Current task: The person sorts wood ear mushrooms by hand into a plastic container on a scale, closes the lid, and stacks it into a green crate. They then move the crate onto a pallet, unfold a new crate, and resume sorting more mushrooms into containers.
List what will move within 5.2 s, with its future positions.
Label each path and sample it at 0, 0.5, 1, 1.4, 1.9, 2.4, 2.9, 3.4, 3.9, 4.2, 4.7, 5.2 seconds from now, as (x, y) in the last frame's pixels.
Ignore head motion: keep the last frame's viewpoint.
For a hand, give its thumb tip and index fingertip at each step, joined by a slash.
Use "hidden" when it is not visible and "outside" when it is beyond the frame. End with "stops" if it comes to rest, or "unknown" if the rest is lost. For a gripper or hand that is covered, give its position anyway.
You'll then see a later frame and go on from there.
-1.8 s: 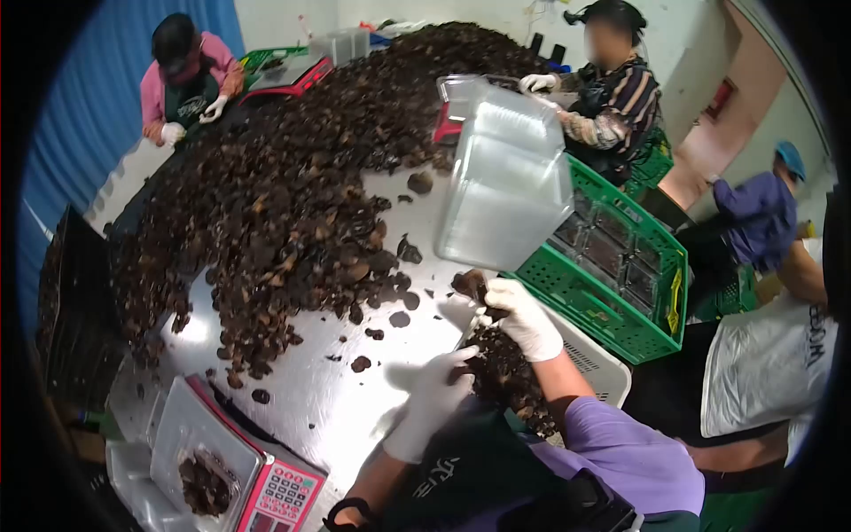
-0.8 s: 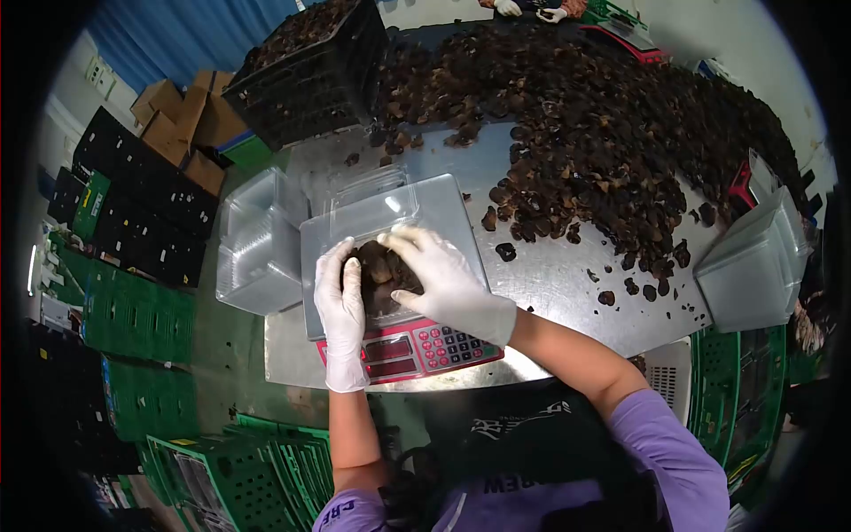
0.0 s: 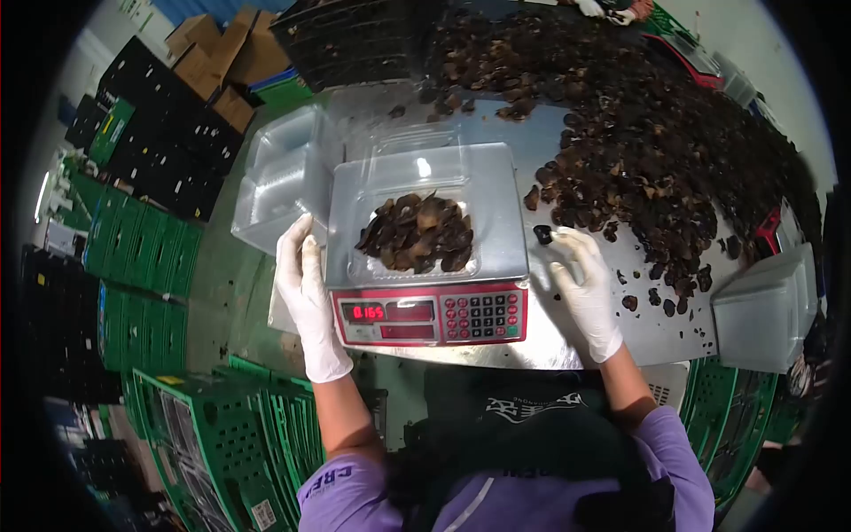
small bunch of wood ear mushrooms: hidden hidden hidden hidden (560, 220) (565, 216) (584, 239) (364, 258) hidden hidden hidden hidden
few wood ear mushroom pieces: hidden hidden hidden hidden hidden (627, 227) (639, 236) (520, 217) (445, 218) (518, 217) (511, 204) (400, 196)
left hand: (310, 241)/(308, 218) (328, 224)/(321, 204) (376, 239)/(374, 211) (568, 336)/(584, 310) (554, 237)/(548, 236) (570, 221)/(558, 216) (588, 229)/(588, 230) (368, 259)/(363, 248) (370, 282)/(346, 253) (346, 287)/(327, 261) (383, 273)/(332, 222) (380, 265)/(343, 223)
right hand: (558, 268)/(557, 238) (591, 288)/(590, 269) (603, 270)/(608, 250) (596, 225)/(599, 219) (584, 213)/(586, 199) (623, 223)/(618, 216) (637, 232)/(635, 236) (532, 226)/(528, 236) (445, 226)/(453, 219) (503, 183)/(492, 183) (520, 205)/(504, 178) (398, 202)/(399, 189)

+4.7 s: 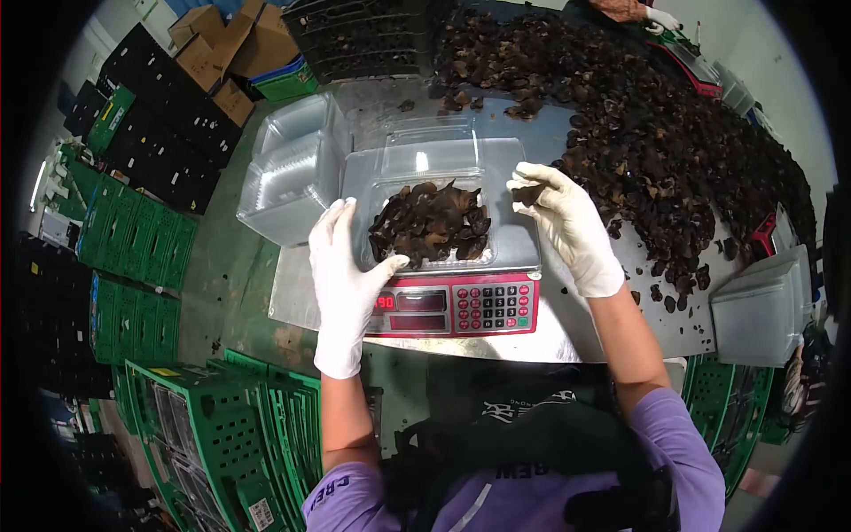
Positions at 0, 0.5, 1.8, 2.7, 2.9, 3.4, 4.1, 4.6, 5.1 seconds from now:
clear plastic clamshell container: (431, 210) (431, 210) (430, 224) (425, 225) (426, 224) (423, 226) (192, 336) outside outside
few wood ear mushroom pieces: (528, 194) (420, 181) hidden hidden hidden hidden hidden hidden hidden
left hand: (400, 259)/(351, 205) (395, 252)/(359, 208) (381, 235)/(368, 205) (405, 264)/(369, 245) (384, 260)/(377, 245) (369, 274)/(371, 251) (194, 419)/(185, 395) outside outside
right hand: (537, 195)/(521, 169) (419, 188)/(419, 175) (504, 244)/(486, 243) (491, 246)/(489, 248) (495, 249)/(491, 246) (498, 261)/(493, 249) (425, 283)/(418, 267) (391, 318)/(384, 320) (418, 392)/(410, 395)

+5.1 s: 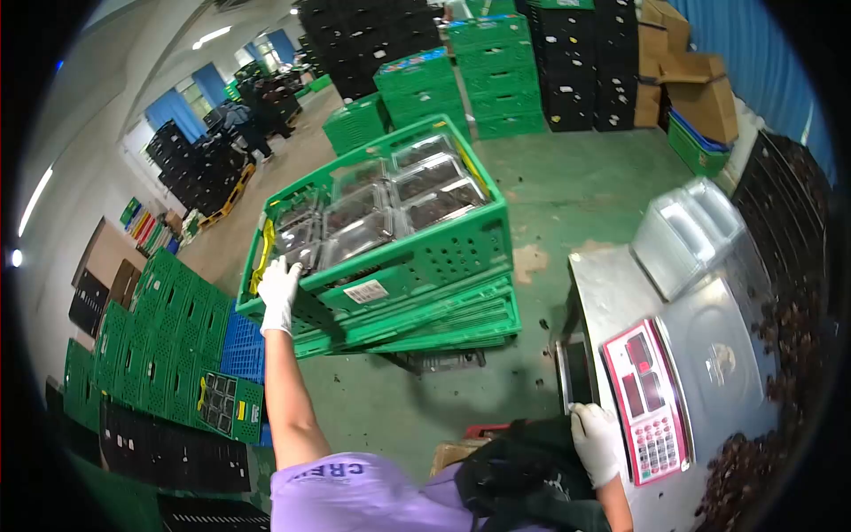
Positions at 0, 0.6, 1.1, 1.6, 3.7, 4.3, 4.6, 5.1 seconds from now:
clear plastic clamshell container: (298, 258) (300, 246) (287, 266) (288, 264) (208, 302) (170, 379) (186, 400) (204, 380)
green crate of packed containers: (372, 223) (372, 223) (372, 223) (372, 223) (236, 275) (172, 350) (178, 381) (197, 399)
left hand: (296, 265)/(279, 256) (296, 259)/(278, 251) (291, 270)/(297, 267) (291, 279)/(298, 277) (207, 280)/(214, 289) (154, 381)/(160, 383) (184, 427)/(188, 431) (218, 398)/(221, 405)
right hand: (576, 415)/(573, 409) (585, 416)/(586, 401) (595, 412)/(595, 391) (610, 398)/(623, 393) (291, 188)/(294, 194) (201, 261)/(201, 265) (179, 323)/(178, 323) (179, 376)/(179, 375)

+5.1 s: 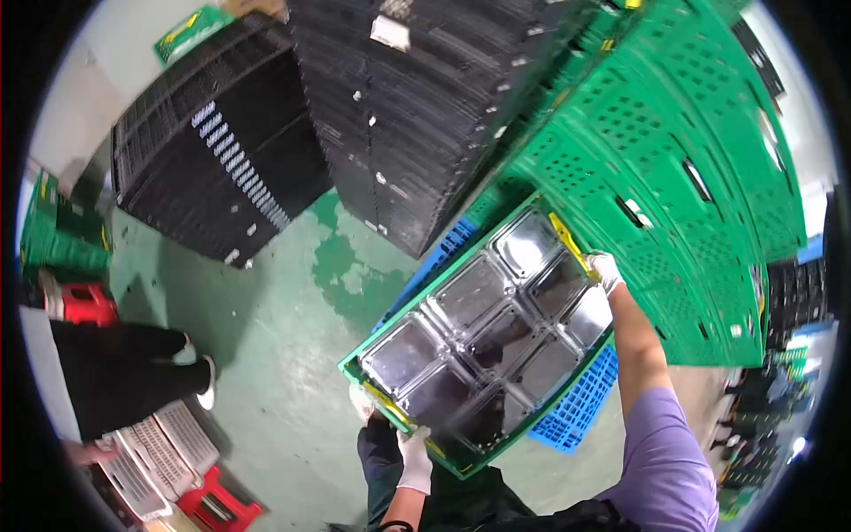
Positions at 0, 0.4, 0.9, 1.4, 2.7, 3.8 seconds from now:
clear plastic clamshell container: (487, 418) (504, 388) (495, 387) (505, 389) (500, 369) hidden
green crate of packed containers: (485, 335) (484, 328) (477, 328) (482, 328) (462, 308) (446, 347)
left hand: (427, 430)/(411, 424) (466, 422)/(455, 420) (445, 416)/(425, 411) (460, 415)/(453, 408) (456, 409)/(444, 401) outside
right hand: (581, 259)/(583, 255) (596, 295)/(611, 291) (579, 330)/(570, 335) (588, 329)/(580, 333) (575, 304)/(573, 308) (427, 420)/(440, 422)

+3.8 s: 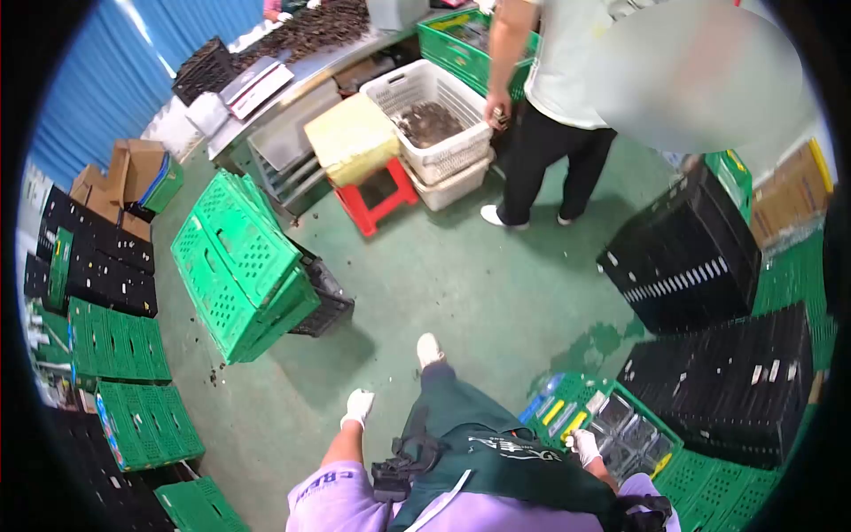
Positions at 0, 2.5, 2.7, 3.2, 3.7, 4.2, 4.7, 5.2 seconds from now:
empty green folding crate: (237, 259) (237, 259) (237, 259) (230, 274) (228, 264) (242, 267) (234, 267) (207, 256)
left hand: (373, 394)/(371, 397) (273, 169)/(265, 172) (189, 263)/(186, 276) (183, 320)/(164, 305) (191, 301)/(181, 293) (190, 307)/(186, 305) (233, 243)/(232, 250) (236, 288)/(235, 289)
right hand: (571, 429)/(566, 436) (446, 162)/(452, 169) (404, 149)/(410, 154) (230, 250)/(216, 252) (219, 210)/(224, 200) (245, 210)/(239, 226) (216, 224)/(213, 220) (189, 182)/(180, 189)

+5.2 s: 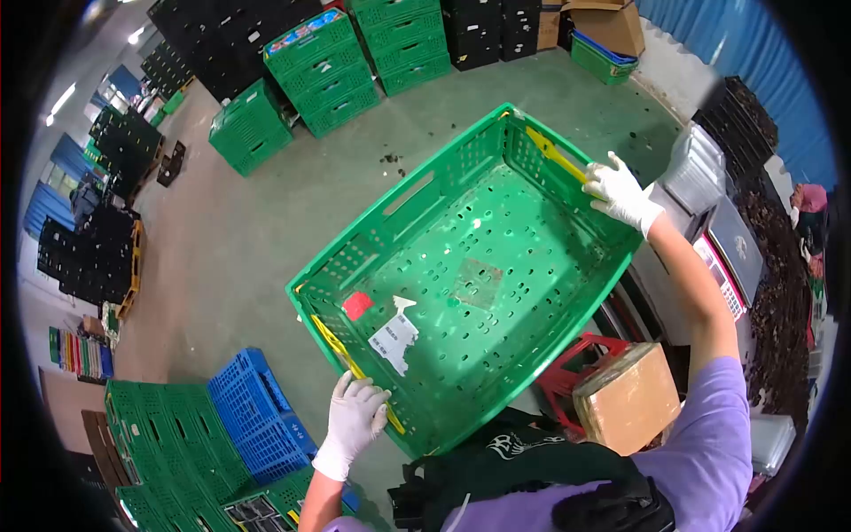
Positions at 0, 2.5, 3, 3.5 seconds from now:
empty green folding crate: (472, 279) (439, 432) stops

